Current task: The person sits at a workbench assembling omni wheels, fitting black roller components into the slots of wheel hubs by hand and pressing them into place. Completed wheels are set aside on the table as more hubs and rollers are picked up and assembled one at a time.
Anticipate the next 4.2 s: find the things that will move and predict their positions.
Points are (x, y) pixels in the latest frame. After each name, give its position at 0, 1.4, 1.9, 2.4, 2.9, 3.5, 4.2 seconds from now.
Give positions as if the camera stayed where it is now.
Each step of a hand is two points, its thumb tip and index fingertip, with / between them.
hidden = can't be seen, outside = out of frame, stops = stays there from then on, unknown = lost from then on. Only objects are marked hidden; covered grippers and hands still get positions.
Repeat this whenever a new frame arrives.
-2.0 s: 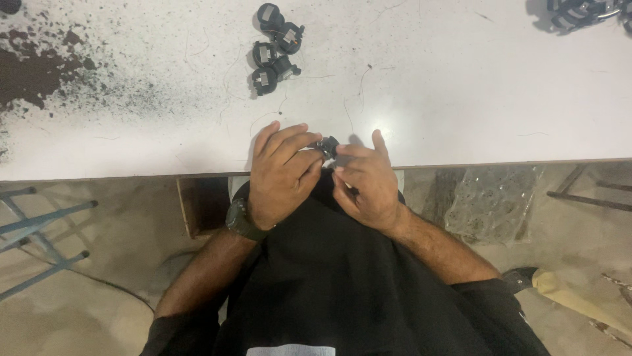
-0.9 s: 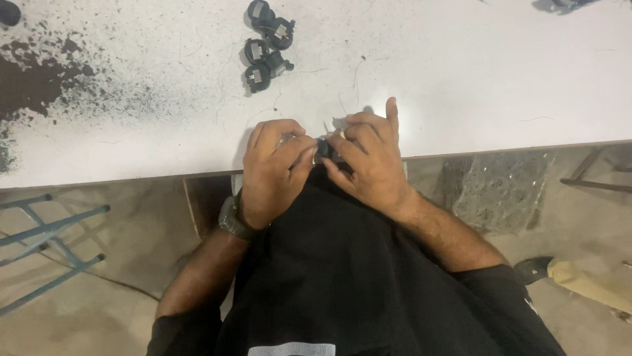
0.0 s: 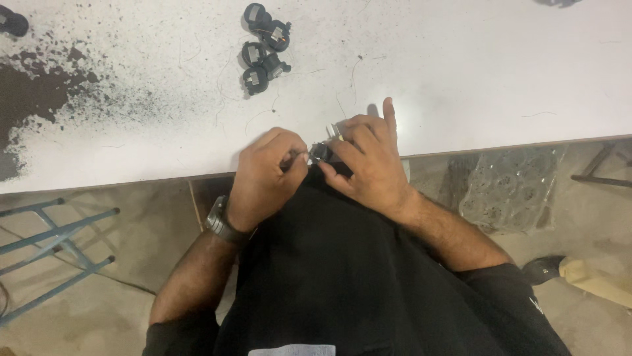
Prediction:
black plastic roller component: (320, 152) (375, 62) stops
black plastic roller component: (255, 80) (280, 100) (317, 147) stops
small thin metal hand tool: (337, 135) (352, 138) (334, 129) (341, 157) (336, 170) (335, 172) (346, 152)
left hand: (304, 155)/(302, 151) (287, 112)/(279, 93) (308, 159)/(308, 149) (312, 161)/(305, 154) (305, 162)/(306, 157) (305, 159)/(305, 155) (297, 157)/(291, 129)
right hand: (323, 167)/(331, 145) (363, 142)/(350, 135) (325, 162)/(326, 139) (340, 167)/(339, 160) (330, 166)/(329, 161) (330, 166)/(329, 166) (346, 149)/(338, 142)

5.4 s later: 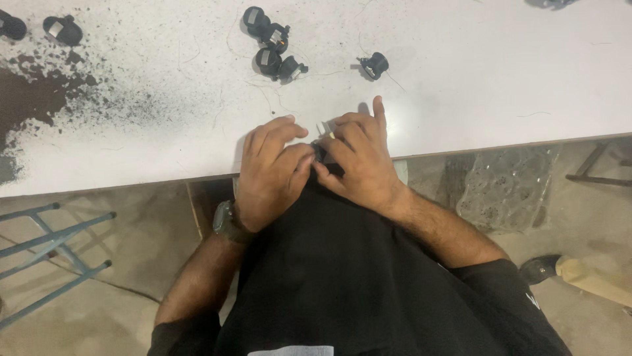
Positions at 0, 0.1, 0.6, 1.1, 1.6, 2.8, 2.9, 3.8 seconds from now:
black plastic roller component: (320, 151) (317, 152) (326, 151) (331, 143) (377, 83) stops
black plastic roller component: (290, 69) (290, 69) (290, 69) (290, 69) (307, 110) (322, 148) stops
small thin metal hand tool: (329, 133) (332, 131) (342, 173) (348, 167) (360, 127) (338, 170) stops
left hand: (307, 159)/(307, 153) (303, 153)/(301, 146) (313, 160)/(310, 151) (322, 155)/(317, 146) (304, 122)/(300, 100) (314, 163)/(311, 161) stops
right hand: (319, 167)/(322, 142) (322, 165)/(325, 143) (335, 173)/(337, 165) (343, 162)/(340, 155) (357, 145)/(351, 138) (337, 173)/(338, 160) (336, 168)/(337, 158) (333, 165)/(333, 162)

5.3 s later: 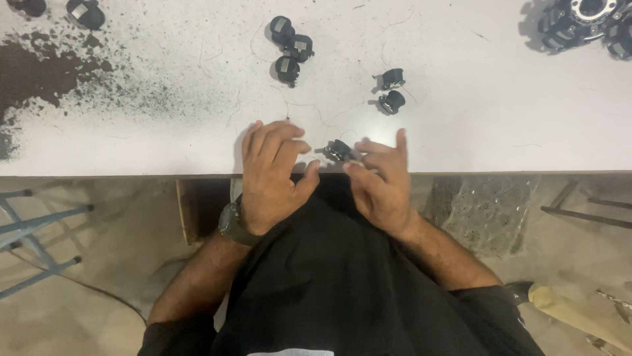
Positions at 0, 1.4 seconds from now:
small thin metal hand tool: (357, 161) (345, 143)
right hand: (352, 168)/(348, 167) (331, 174)/(340, 151)

